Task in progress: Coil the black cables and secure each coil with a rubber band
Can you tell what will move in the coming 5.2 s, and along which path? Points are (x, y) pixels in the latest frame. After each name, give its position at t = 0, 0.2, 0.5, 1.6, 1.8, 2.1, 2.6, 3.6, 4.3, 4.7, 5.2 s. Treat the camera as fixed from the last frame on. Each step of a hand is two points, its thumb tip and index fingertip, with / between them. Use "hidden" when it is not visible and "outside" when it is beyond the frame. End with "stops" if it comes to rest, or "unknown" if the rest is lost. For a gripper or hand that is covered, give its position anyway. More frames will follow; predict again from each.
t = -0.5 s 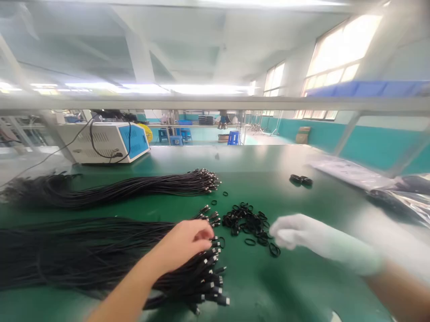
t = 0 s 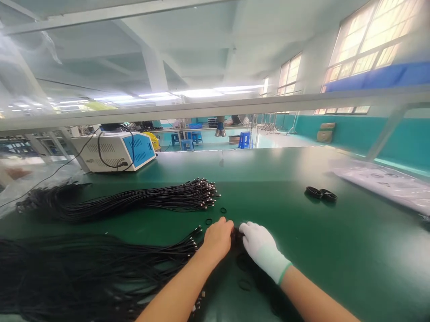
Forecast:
black rubber band: hidden hidden hidden hidden hidden hidden hidden (238, 262) (238, 270) (238, 270) (238, 280)
left hand: (226, 241)/(232, 236) (223, 238)/(233, 228) (237, 263)/(243, 265) outside (290, 319)/outside outside (237, 260)/(242, 259) (237, 265)/(240, 273) (237, 266)/(237, 274) (235, 268)/(237, 277) (223, 278)/(222, 289)
right hand: (249, 237)/(241, 236) (251, 235)/(243, 226) (291, 216)/(260, 213) (245, 246)/(243, 242) (238, 249)/(238, 245) (250, 236)/(246, 227) (261, 238)/(255, 236) (246, 263)/(241, 270) (246, 273)/(244, 283) (247, 273)/(245, 283) (260, 281)/(265, 294)

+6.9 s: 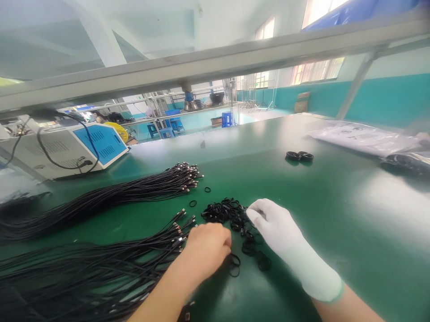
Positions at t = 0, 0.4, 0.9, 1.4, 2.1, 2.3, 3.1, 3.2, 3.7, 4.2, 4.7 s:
left hand: (225, 244)/(231, 249) (217, 230)/(225, 232) (223, 219)/(226, 221) (217, 223)/(219, 227) (225, 232)/(226, 237) (217, 237)/(217, 242) (231, 226)/(237, 228) (234, 230)/(240, 231) (236, 232)/(240, 232) (237, 238)/(239, 239) (228, 239)/(229, 245)
right hand: (253, 210)/(250, 218) (252, 210)/(245, 214) (253, 209)/(245, 212) (246, 223)/(245, 228) (239, 233)/(240, 239) (248, 227)/(249, 235) (257, 215)/(253, 223) (258, 217)/(255, 224) (263, 223)/(256, 227) (265, 246)/(257, 242) (268, 234)/(267, 237)

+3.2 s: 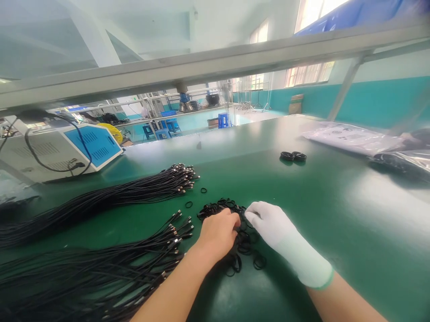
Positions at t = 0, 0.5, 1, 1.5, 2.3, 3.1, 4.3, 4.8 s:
left hand: (230, 230)/(236, 231) (232, 232)/(236, 232) (232, 238)/(235, 239) (224, 239)/(225, 245) (200, 222)/(203, 223) (209, 203)/(213, 201) (208, 213)/(210, 217) (201, 220)/(204, 224)
right hand: (253, 216)/(250, 223) (258, 222)/(252, 226) (260, 245)/(253, 241) (263, 232)/(262, 236) (256, 230)/(250, 235) (241, 218)/(235, 220) (236, 221)/(231, 227) (247, 220)/(251, 229)

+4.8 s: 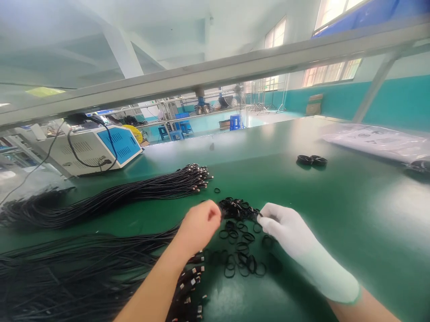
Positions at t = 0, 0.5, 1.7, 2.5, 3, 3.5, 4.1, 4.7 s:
black rubber band: hidden hidden hidden hidden hidden hidden (243, 225) (257, 222)
left hand: (217, 217)/(220, 221) (227, 217)/(230, 222) (226, 223)/(228, 226) (217, 213)/(216, 219) (232, 212)/(233, 218) (224, 215)/(224, 216) (236, 221)/(236, 223) (220, 219)/(223, 223)
right hand: (263, 220)/(267, 230) (260, 222)/(258, 230) (263, 222)/(254, 225) (251, 227)/(249, 227) (254, 223)/(251, 225) (263, 225)/(251, 216) (252, 228)/(246, 229) (261, 223)/(253, 223)

